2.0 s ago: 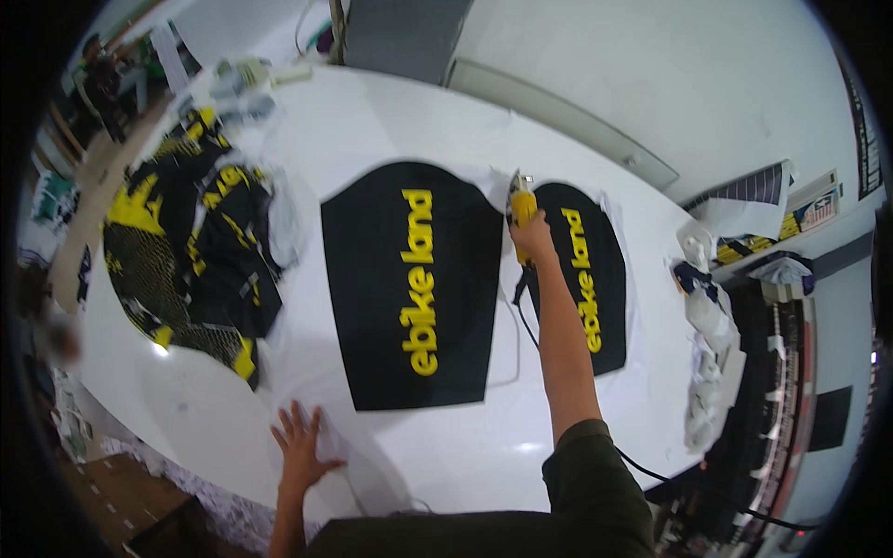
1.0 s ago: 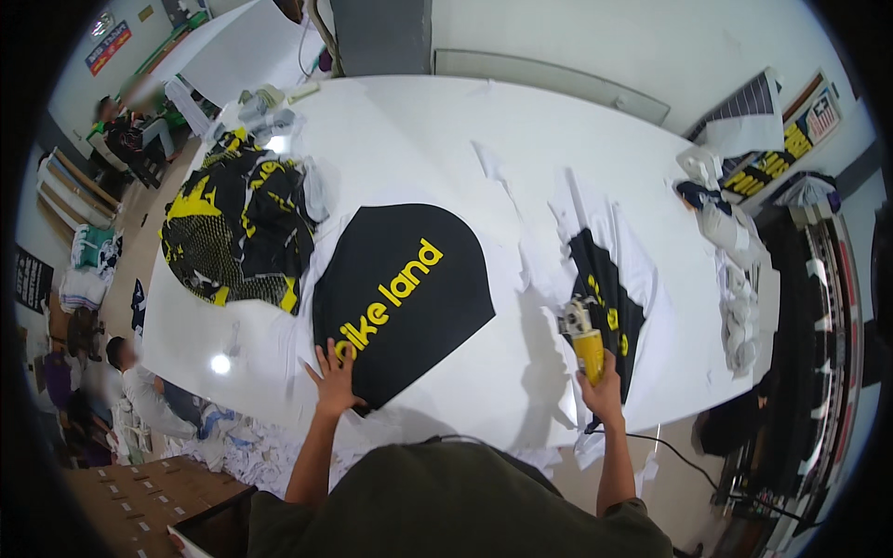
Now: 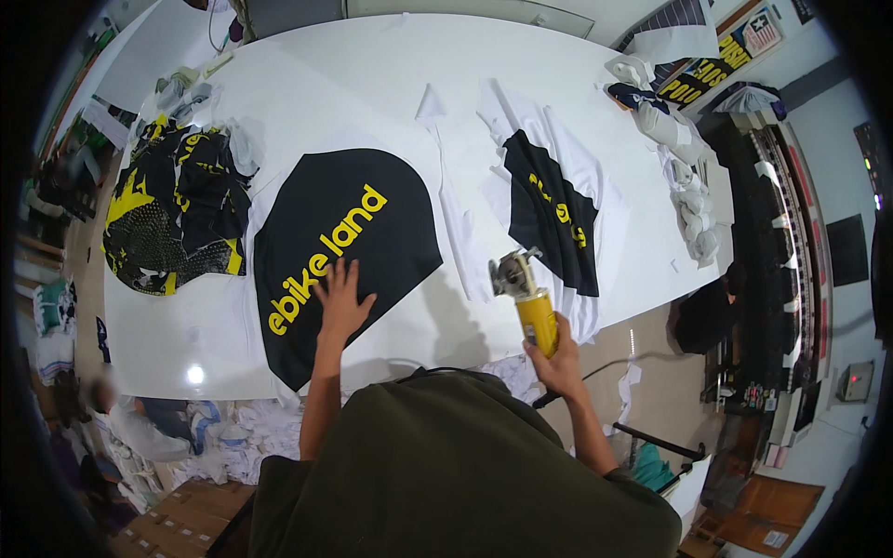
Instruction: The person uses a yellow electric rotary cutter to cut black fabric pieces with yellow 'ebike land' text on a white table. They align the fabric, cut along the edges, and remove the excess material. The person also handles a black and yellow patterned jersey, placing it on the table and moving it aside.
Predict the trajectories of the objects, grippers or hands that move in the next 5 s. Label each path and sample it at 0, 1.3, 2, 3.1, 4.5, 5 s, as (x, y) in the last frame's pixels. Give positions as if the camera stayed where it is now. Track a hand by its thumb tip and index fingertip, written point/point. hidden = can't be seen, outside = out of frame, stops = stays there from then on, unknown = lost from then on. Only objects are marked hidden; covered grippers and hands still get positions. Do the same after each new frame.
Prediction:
yellow electric rotary cutter: (533, 312) (512, 272) (492, 306) (510, 337) (475, 304) (471, 286)
left hand: (372, 299)/(352, 263) (341, 365)/(327, 348) (361, 318)/(340, 298) (435, 251)/(426, 245) unknown
right hand: (529, 344)/(554, 312) (516, 305)/(526, 273) (500, 336)/(514, 306) (503, 366)/(528, 340) (477, 336)/(497, 303) (469, 318)/(491, 292)

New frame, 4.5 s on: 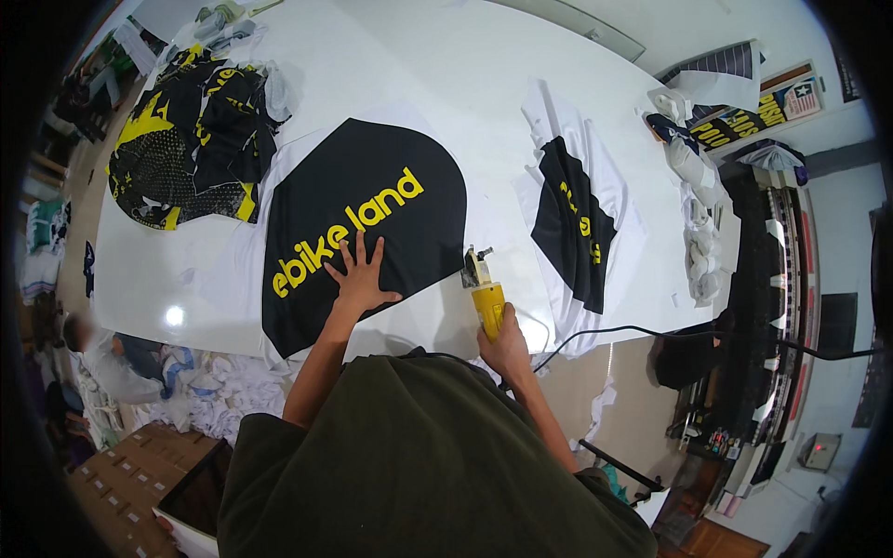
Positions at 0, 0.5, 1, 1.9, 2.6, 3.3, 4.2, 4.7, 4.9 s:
yellow electric rotary cutter: (487, 299) (488, 279) (493, 239) (486, 178) (466, 145) (434, 123) (392, 114) (398, 109) (493, 132)
right hand: (484, 331)/(509, 302) (480, 311)/(505, 290) (485, 269)/(509, 250) (491, 206)/(504, 180) (481, 169)/(483, 139) (458, 142)/(450, 113) (416, 130)/(408, 104) (412, 130)/(417, 104) (498, 158)/(508, 136)

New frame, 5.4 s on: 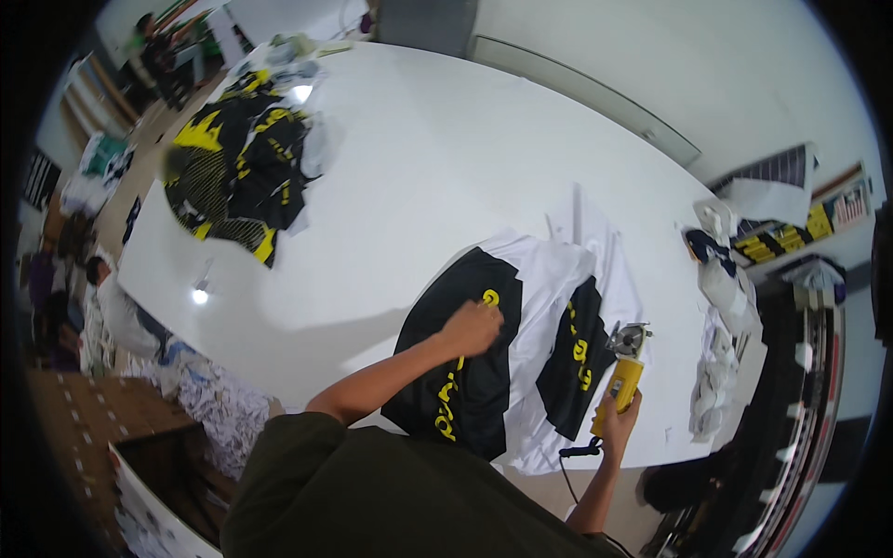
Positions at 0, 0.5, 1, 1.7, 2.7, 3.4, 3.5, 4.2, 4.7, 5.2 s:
yellow electric rotary cutter: (625, 375) (592, 403) (549, 388) (438, 434) (436, 368) (442, 283) (445, 269) (445, 199) (462, 172) (519, 420)
black 'ebike land' fabric panel: (460, 363) (446, 240) (414, 218) (343, 284) (343, 283) (346, 280) (347, 280) (350, 276) (342, 293) (351, 294)
left hand: (493, 342)/(496, 323) (428, 179)/(403, 161) (412, 324)/(404, 261) (325, 385)/(338, 319) (327, 387)/(340, 321) unknown
right hand: (609, 396)/(626, 385) (576, 424)/(596, 412) (530, 414)/(556, 398) (427, 462)/(457, 445) (426, 394)/(454, 378) (431, 311)/(458, 295) (433, 294)/(460, 279) (437, 225)/(460, 213) (451, 188)/(476, 182) (497, 438)/(522, 432)

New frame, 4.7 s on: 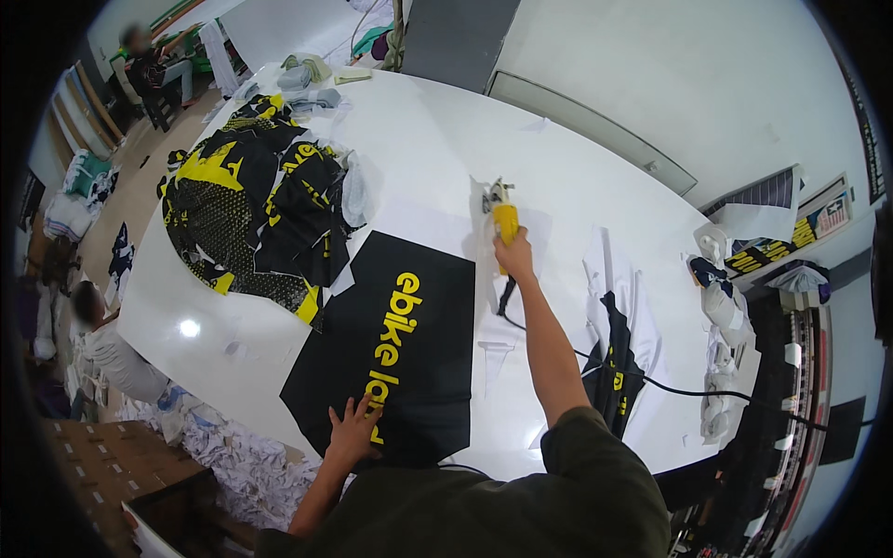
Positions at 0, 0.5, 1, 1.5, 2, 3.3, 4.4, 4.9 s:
yellow electric rotary cutter: (505, 220) (573, 445) (569, 454) (508, 447) (481, 455) (491, 371) (517, 357) (570, 461)
black 'ebike land' fabric panel: (393, 349) (395, 343) (455, 304) (398, 311) (380, 319) (384, 326) (383, 332) (269, 209)
left hand: (379, 455)/(378, 406) (457, 265)/(419, 239) (498, 345)/(479, 292) (395, 385)/(395, 316) (353, 390)/(363, 318) (356, 393)/(365, 323) (362, 382)/(368, 351) (313, 228)/(286, 199)
right hand: (496, 237)/(517, 229) (557, 465)/(575, 456) (552, 473)/(573, 464) (496, 473)/(522, 456) (469, 479)/(498, 462) (478, 395)/(503, 384) (505, 378)/(526, 365) (551, 477)/(565, 471)

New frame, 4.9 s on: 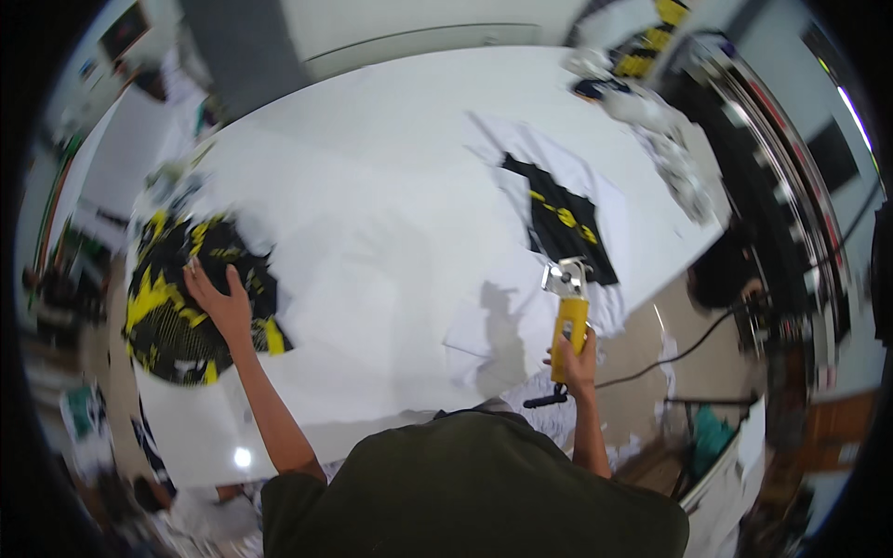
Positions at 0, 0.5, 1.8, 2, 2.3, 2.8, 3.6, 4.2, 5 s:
yellow electric rotary cutter: (571, 314) (626, 320) (625, 268) (614, 263) (586, 250) (578, 333) (545, 270) (532, 247) (495, 204)
black 'ebike land' fabric panel: (207, 286) (186, 293) stops
black 'ebike land' fabric panel: (564, 220) (564, 220) (467, 219) (418, 212) (411, 210) (400, 253) stops
left hand: (231, 265)/(201, 259) (522, 382)/(526, 379) (436, 172)/(414, 157) (369, 199)/(337, 193) (458, 305)/(410, 267) (418, 370)/(371, 315) (419, 372)/(374, 315) stops
right hand: (563, 338)/(575, 326) (616, 339)/(627, 332) (621, 281)/(629, 277) (611, 277)/(618, 272) (590, 271)/(599, 256) (585, 358)/(595, 331) (554, 294)/(563, 270) (542, 270)/(548, 244) (507, 225)/(514, 205)

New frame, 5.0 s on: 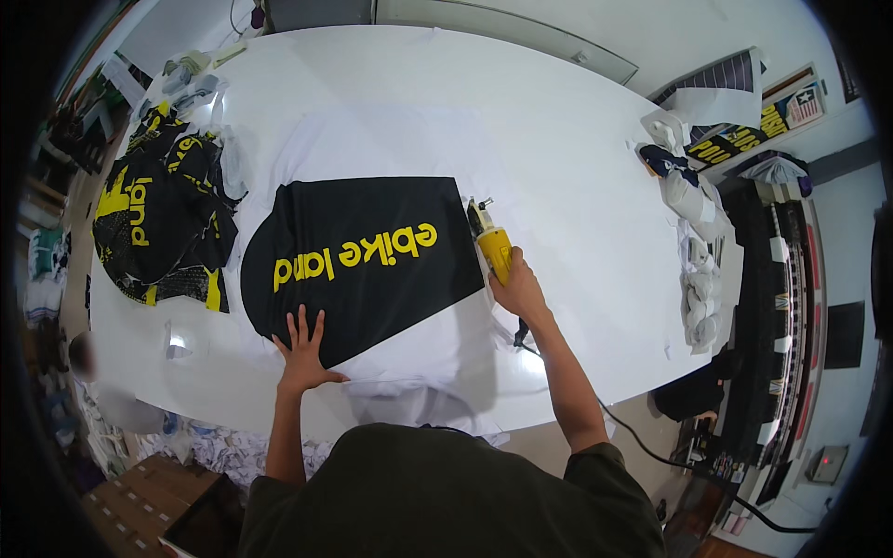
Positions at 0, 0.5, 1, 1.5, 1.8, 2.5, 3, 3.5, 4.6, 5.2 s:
yellow electric rotary cutter: (493, 246) (475, 187) (467, 128) (591, 334) (578, 373) (563, 280) (555, 338) (536, 389) (468, 391) (469, 384)
black 'ebike land' fabric panel: (360, 259) (355, 260) (331, 290) (350, 266) (430, 201) (432, 203) (433, 206) (415, 223) stops
left hand: (346, 387)/(319, 312) (347, 389)/(321, 316) (299, 394)/(280, 344) (429, 192)/(400, 157) (506, 228)/(500, 185) unknown
right hand: (494, 275)/(513, 255) (477, 214)/(495, 198) (461, 149)/(480, 140) (577, 351)/(595, 341) (564, 392)/(581, 386) (550, 304)/(572, 298) (538, 360)/(560, 355) (520, 412)/(543, 407) (449, 414)/(484, 404) (451, 405)/(479, 398)

